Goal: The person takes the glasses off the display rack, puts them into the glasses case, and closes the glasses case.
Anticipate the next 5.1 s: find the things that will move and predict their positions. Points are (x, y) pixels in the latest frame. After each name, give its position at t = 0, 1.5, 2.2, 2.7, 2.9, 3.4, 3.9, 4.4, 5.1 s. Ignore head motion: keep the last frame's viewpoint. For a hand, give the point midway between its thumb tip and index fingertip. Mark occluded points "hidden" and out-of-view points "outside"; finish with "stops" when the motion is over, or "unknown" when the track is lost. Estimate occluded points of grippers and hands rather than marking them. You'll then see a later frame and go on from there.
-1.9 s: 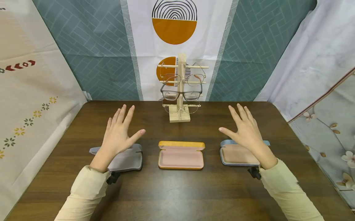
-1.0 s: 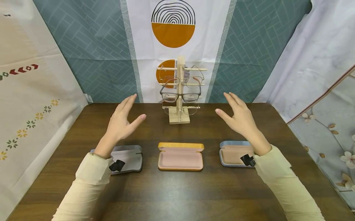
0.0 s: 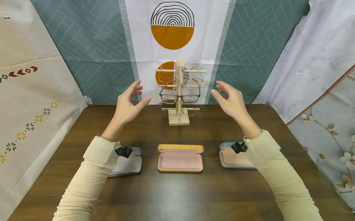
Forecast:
thin gold wire-frame glasses: (181, 75) (181, 75) (180, 75) (180, 76) (181, 76) (180, 78) (180, 80) (180, 83) (181, 89)
left hand: (143, 88) (155, 76) (159, 79) (159, 78) (159, 78) (158, 77) (157, 78) (157, 79) (157, 85)
right hand: (213, 86) (199, 75) (198, 75) (198, 74) (199, 74) (199, 73) (199, 75) (201, 77) (203, 82)

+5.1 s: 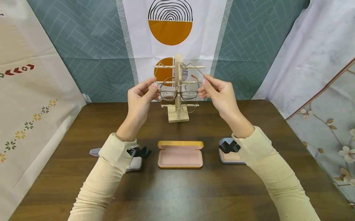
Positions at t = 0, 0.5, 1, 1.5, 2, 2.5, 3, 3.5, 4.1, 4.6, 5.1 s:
thin gold wire-frame glasses: (179, 85) (179, 91) (179, 97) (180, 103) (180, 108) (180, 113) (181, 120) (181, 126) (181, 130) (182, 133) (181, 134)
left hand: (155, 81) (154, 86) (155, 92) (156, 98) (156, 104) (156, 109) (156, 115) (155, 121) (156, 125) (157, 128) (157, 130)
right hand: (201, 78) (201, 82) (202, 88) (204, 94) (204, 99) (204, 105) (203, 111) (202, 118) (203, 122) (203, 125) (202, 127)

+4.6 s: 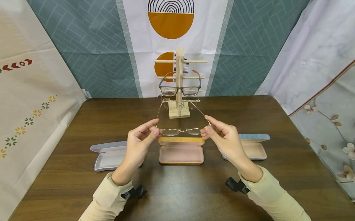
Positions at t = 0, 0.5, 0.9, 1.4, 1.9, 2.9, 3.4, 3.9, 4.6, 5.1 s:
right hand: (204, 122) (203, 124) (202, 126) (201, 127) (200, 128) (198, 129) (198, 131) (197, 131) stops

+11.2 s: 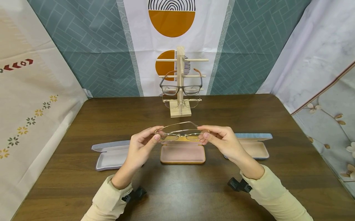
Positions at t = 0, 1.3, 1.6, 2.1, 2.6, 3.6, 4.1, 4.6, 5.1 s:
thin gold wire-frame glasses: (181, 135) (182, 135) (182, 135) (182, 135) (181, 135) (181, 136) (181, 137) (179, 140) (176, 143)
left hand: (160, 132) (160, 133) (160, 133) (160, 134) (160, 134) (160, 135) (160, 136) (159, 139) (156, 142)

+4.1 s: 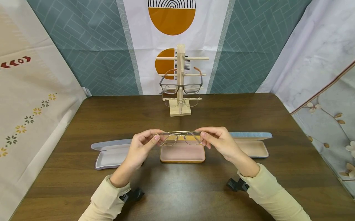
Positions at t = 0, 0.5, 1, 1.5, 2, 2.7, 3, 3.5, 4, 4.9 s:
thin gold wire-frame glasses: (181, 136) (179, 139) (176, 142) (172, 145) (167, 147) (163, 149) (162, 149) (157, 150) (152, 151) (143, 151)
left hand: (160, 135) (159, 138) (156, 141) (153, 143) (148, 145) (145, 148) (142, 149) (139, 150) (131, 151) (124, 152)
right hand: (196, 133) (194, 136) (191, 139) (187, 142) (183, 145) (178, 147) (176, 148) (173, 149) (167, 149) (158, 150)

